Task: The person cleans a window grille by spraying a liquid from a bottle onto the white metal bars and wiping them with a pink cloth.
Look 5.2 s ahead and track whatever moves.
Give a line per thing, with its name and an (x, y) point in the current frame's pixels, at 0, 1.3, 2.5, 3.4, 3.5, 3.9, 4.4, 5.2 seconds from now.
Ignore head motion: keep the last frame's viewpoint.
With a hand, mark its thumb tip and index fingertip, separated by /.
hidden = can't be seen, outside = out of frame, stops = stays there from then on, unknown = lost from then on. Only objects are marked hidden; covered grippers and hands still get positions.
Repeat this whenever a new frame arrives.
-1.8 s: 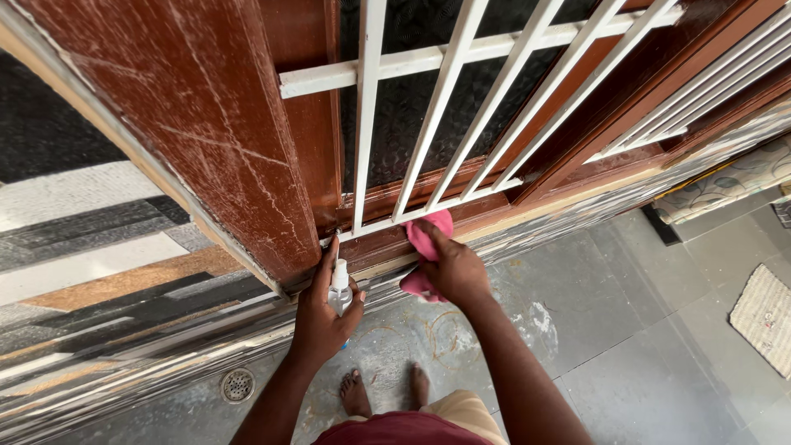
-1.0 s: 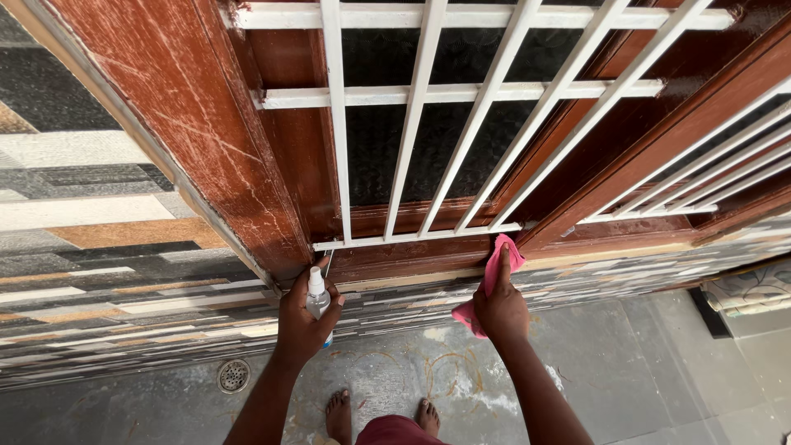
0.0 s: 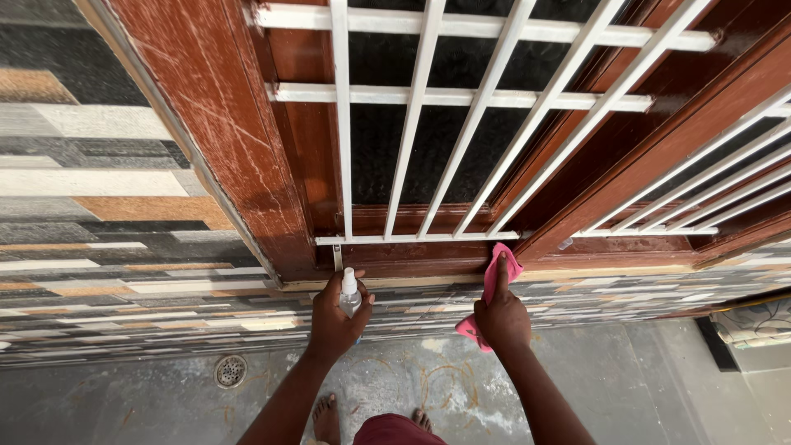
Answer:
small clear spray bottle: (350, 295) (350, 304) (354, 304) (358, 297) (361, 295) (422, 283) (438, 274) (413, 260)
pink cloth: (497, 279) (494, 285) (516, 248) (514, 247) (514, 248) (483, 262) (488, 249) (473, 184)
left hand: (371, 297)/(363, 273) (371, 310)/(369, 285) (375, 309)/(371, 287) (379, 304)/(352, 265) (379, 301)/(354, 265) (441, 295)/(428, 256) (455, 285)/(447, 238) (435, 269)/(423, 210)
right hand: (484, 303)/(509, 256) (477, 303)/(503, 267) (485, 255)/(512, 224) (487, 255)/(505, 233) (488, 253)/(508, 231) (465, 282)/(474, 249) (463, 271)/(467, 251) (486, 175)/(509, 161)

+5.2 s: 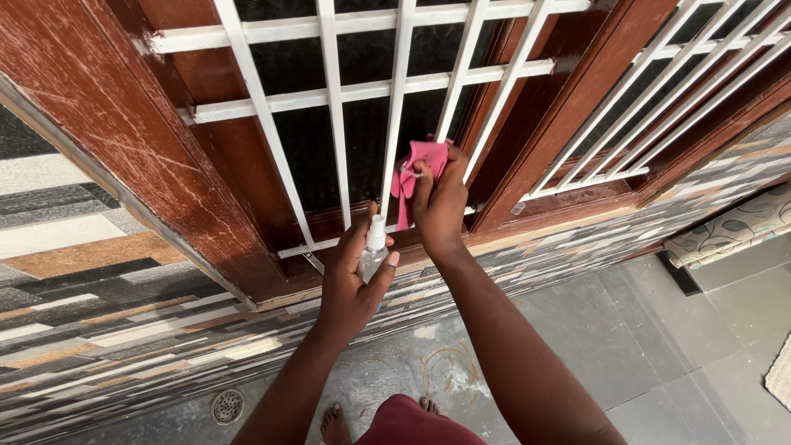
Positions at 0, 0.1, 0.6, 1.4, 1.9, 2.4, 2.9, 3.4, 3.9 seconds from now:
small clear spray bottle: (373, 253) (374, 250) (395, 247) (369, 217) (282, 259) (257, 261) (303, 272) (300, 262) (304, 265)
pink cloth: (418, 173) (417, 189) (429, 220) (442, 299) (427, 300) (409, 292) (428, 276) (518, 141) (442, 215)
left hand: (395, 258)/(373, 205) (395, 257)/(370, 202) (422, 245)/(406, 199) (401, 215)/(365, 168) (317, 255)/(267, 213) (291, 255)/(237, 225) (335, 271)/(311, 238) (333, 263)/(299, 215) (329, 264)/(276, 214)
right hand: (427, 162)/(445, 146) (423, 181)/(437, 168) (425, 229)/(433, 221) (455, 297)/(458, 294) (435, 295)/(439, 293) (419, 289)/(423, 283) (441, 273)/(445, 261) (536, 134)/(565, 123) (445, 212)/(473, 198)

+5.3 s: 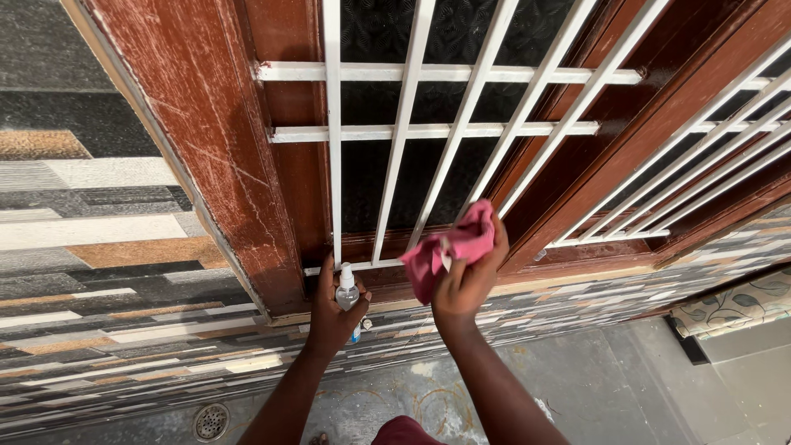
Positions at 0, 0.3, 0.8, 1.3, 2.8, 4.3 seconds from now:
small clear spray bottle: (347, 294) (346, 292) (346, 296) (347, 293) (377, 248) (382, 185)
pink cloth: (447, 248) (471, 160) (433, 246) (462, 277) (499, 179) (489, 201)
left hand: (368, 298)/(337, 250) (367, 297)/(336, 253) (368, 299)/(336, 254) (369, 299)/(346, 255) (391, 237)/(372, 195) (391, 199)/(381, 127)
right hand: (466, 241)/(496, 217) (483, 156)/(520, 138) (433, 245)/(459, 229) (467, 285)/(489, 268) (502, 166)/(526, 156) (497, 191)/(517, 194)

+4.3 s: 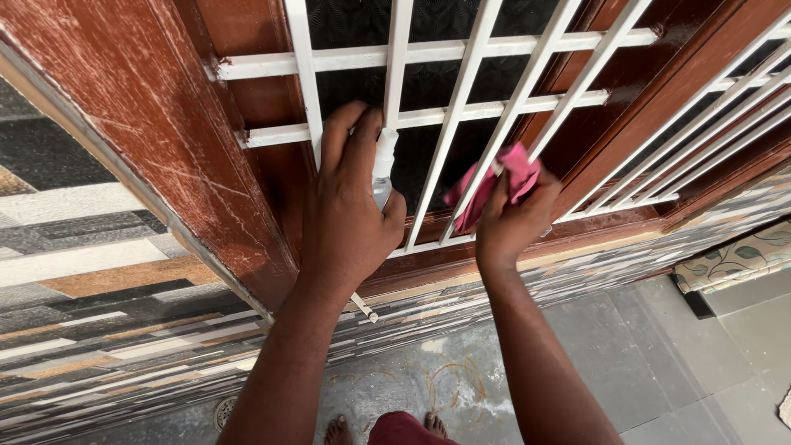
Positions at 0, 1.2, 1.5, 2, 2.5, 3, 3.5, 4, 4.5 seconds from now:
pink cloth: (498, 180) (478, 189) (449, 240) (482, 163) (450, 236) (489, 149) (454, 251) (428, 239) (444, 178)
right hand: (506, 169)/(528, 171) (469, 176)/(487, 192) (437, 230)/(456, 230) (469, 178)/(487, 150) (439, 252)/(458, 229) (485, 142)/(498, 134) (460, 266)/(465, 246) (402, 247)/(417, 236) (416, 175)/(439, 158)

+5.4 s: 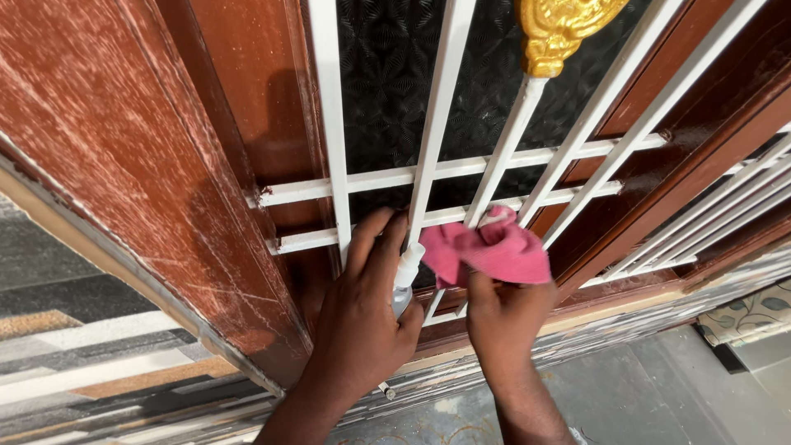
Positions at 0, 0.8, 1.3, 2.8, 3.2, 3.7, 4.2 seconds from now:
small clear spray bottle: (404, 284) (402, 287) (394, 282) (417, 326) (443, 337) (395, 321) (375, 300)
pink cloth: (487, 251) (417, 292) (420, 342) (476, 376) (470, 371) (491, 352) (541, 253)
left hand: (418, 301)/(402, 213) (413, 315)/(411, 216) (403, 309)/(409, 208) (428, 317)/(425, 286) (458, 334)/(455, 303) (419, 296)/(406, 268) (395, 270)/(383, 251)
right hand: (476, 255)/(494, 233) (386, 301)/(401, 275) (414, 350)/(426, 334) (476, 376)/(486, 358) (470, 371)/(476, 353) (493, 355)/(513, 334) (540, 275)/(534, 271)

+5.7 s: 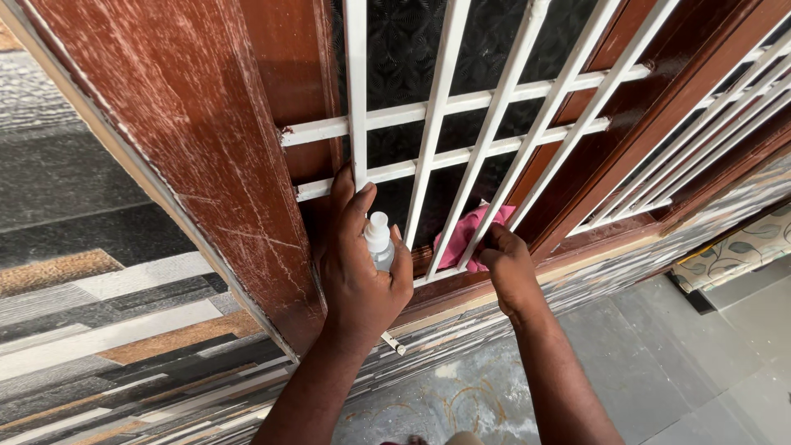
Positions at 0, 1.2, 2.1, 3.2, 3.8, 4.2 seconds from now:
pink cloth: (471, 235) (493, 180) (490, 175) (484, 216) (467, 202) (458, 183)
left hand: (391, 226)/(366, 187) (404, 240)/(379, 190) (404, 240)/(388, 191) (402, 244)/(391, 199) stops
right hand: (483, 254)/(467, 231) (536, 177)/(535, 146) (484, 175)/(528, 147) (465, 227)/(490, 208) (483, 203)/(486, 197) (469, 174)/(493, 166)

